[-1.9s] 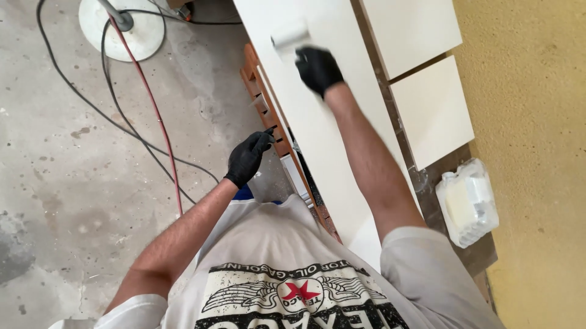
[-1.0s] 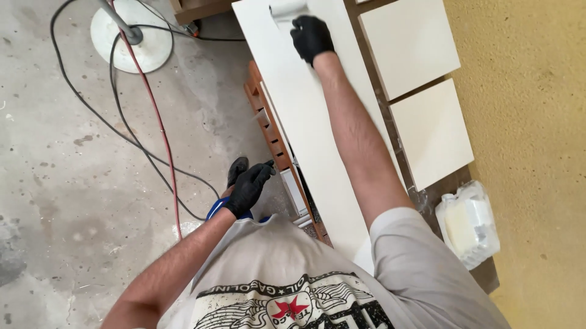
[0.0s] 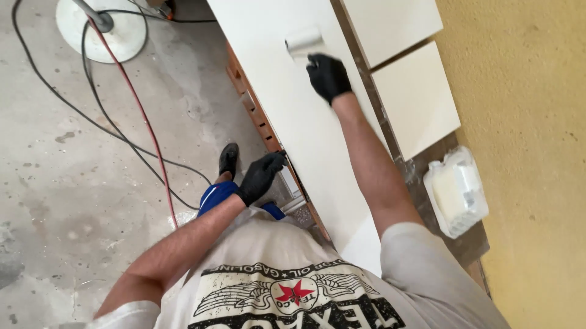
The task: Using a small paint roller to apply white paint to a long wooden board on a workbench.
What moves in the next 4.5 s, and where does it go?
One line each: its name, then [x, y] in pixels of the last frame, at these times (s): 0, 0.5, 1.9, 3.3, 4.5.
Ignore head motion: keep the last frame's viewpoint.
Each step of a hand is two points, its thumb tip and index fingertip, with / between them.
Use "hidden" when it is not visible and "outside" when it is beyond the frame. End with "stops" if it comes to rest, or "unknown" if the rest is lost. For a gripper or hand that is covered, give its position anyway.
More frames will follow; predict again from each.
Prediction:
small white paint roller: [304, 41] [310, 40] [367, 151] [388, 191] [385, 208]
left hand: [280, 159]/[287, 163] [281, 157]/[286, 161] [279, 153]/[284, 158] [262, 147]/[264, 149] [303, 218]/[301, 222]
right hand: [310, 65]/[310, 56] [320, 63]/[318, 54] [370, 174]/[374, 172] [395, 217]/[395, 210] [391, 232]/[390, 222]

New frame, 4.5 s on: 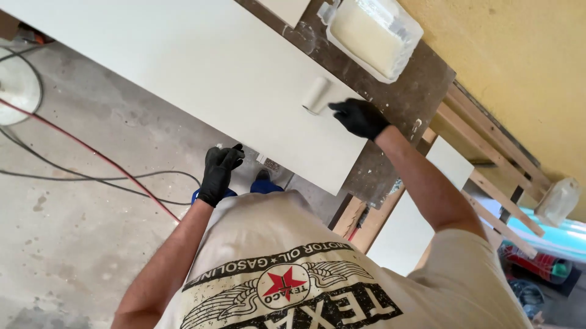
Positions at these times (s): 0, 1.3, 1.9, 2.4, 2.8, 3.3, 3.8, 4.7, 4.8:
small white paint roller: [316, 94] [319, 128] [243, 88] [275, 127] [317, 156] [230, 108] [305, 148] [233, 77] [250, 91]
left hand: [236, 148]/[238, 154] [249, 153]/[252, 157] [248, 156]/[252, 159] [259, 170]/[251, 161] [240, 159]/[242, 162] [238, 159]/[240, 161] [236, 160]/[240, 162] [233, 153]/[237, 158] [231, 153]/[235, 157]
right hand: [334, 114]/[329, 105] [336, 148]/[331, 140] [265, 112]/[259, 103] [294, 148]/[289, 140] [339, 178]/[332, 171] [254, 130]/[248, 121] [321, 169]/[318, 162] [251, 100]/[247, 91] [267, 113]/[264, 104]

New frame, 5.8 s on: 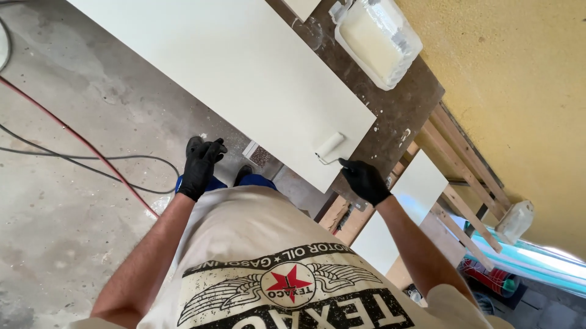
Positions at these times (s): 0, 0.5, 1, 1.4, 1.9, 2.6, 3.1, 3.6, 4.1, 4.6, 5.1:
small white paint roller: [331, 145] [297, 78] [280, 46] [362, 122] [358, 110] [323, 158] [319, 152] [341, 121] [355, 113] [357, 113] [346, 131]
left hand: [218, 142]/[223, 142] [223, 139]/[228, 141] [231, 145]/[236, 151] [222, 151]/[228, 151] [240, 152]/[242, 151] [244, 146]/[243, 151] [223, 163]/[235, 160] [213, 161]/[229, 157] [215, 150]/[230, 146] [237, 137]/[238, 146] [220, 145]/[237, 142]
right hand: [342, 171]/[343, 165] [312, 100]/[309, 91] [297, 69]/[293, 60] [380, 142]/[377, 134] [370, 130]/[370, 125] [314, 190]/[315, 187] [303, 171]/[309, 165] [327, 136]/[331, 133] [343, 124]/[347, 121] [345, 126]/[348, 124] [336, 145]/[337, 143]

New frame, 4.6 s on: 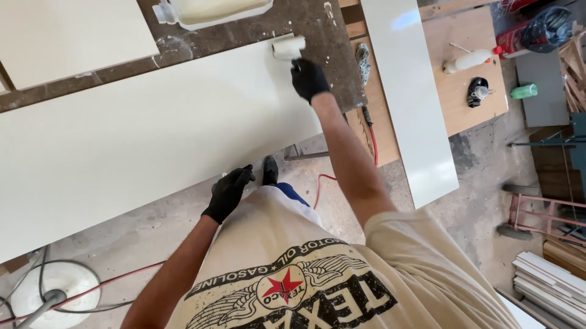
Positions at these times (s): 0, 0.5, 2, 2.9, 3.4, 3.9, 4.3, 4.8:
small white paint roller: [288, 47] [298, 71] [321, 127] [315, 121] [305, 124] [312, 49] [295, 35] [276, 40]
left hand: [246, 172]/[254, 174] [245, 182]/[249, 169] [254, 171]/[256, 181] [258, 166]/[260, 177] [256, 183]/[260, 171] [248, 171]/[255, 168] stops
right hand: [294, 67]/[293, 61] [304, 91]/[304, 86] [326, 154]/[325, 144] [331, 123]/[326, 115] [326, 124]/[320, 117] [345, 52]/[338, 43] [318, 25]/[311, 28] [291, 29]/[295, 31]

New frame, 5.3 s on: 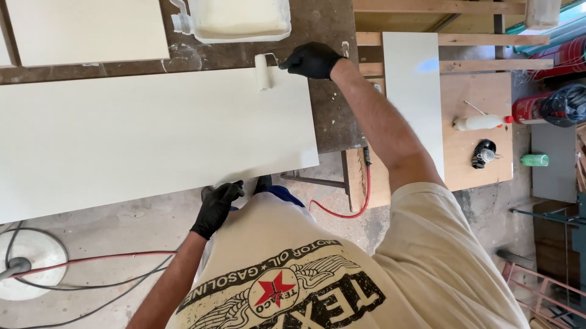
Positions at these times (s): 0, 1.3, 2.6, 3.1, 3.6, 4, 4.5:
small white paint roller: [263, 72] [300, 61] [294, 153] [280, 115] [272, 64] [271, 155] [243, 164]
left hand: [237, 190]/[242, 184] [228, 183]/[227, 189] [225, 204]/[229, 192] [231, 194]/[233, 190] [228, 194]/[230, 200] [214, 204]/[218, 206] [224, 225]/[222, 209]
right hand: [288, 69]/[281, 69] [310, 92]/[309, 82] [306, 189]/[304, 180] [282, 142]/[285, 130] [275, 90]/[278, 77] [285, 197]/[285, 179] [247, 203]/[238, 187]

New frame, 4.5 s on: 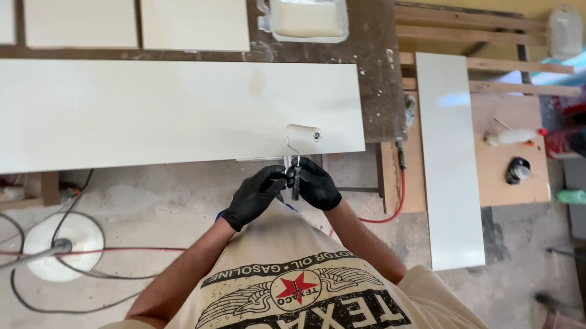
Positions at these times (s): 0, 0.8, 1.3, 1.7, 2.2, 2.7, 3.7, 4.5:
small white paint roller: [303, 134] [109, 157] [35, 147] [22, 137] [1, 154] [31, 155] [269, 146] [363, 143]
left hand: [285, 182]/[283, 170] [127, 190]/[132, 189] [72, 174]/[89, 168] [50, 198]/[70, 198] [2, 203]/[22, 200] [8, 201]/[25, 200] [185, 177]/[194, 178] [243, 164]/[248, 166]
right hand: [301, 173]/[293, 159] [152, 196]/[149, 191] [81, 183]/[65, 163] [53, 141]/[63, 134] [32, 154]/[26, 146] [61, 156]/[58, 150] [297, 147]/[289, 145] [391, 142]/[382, 139]

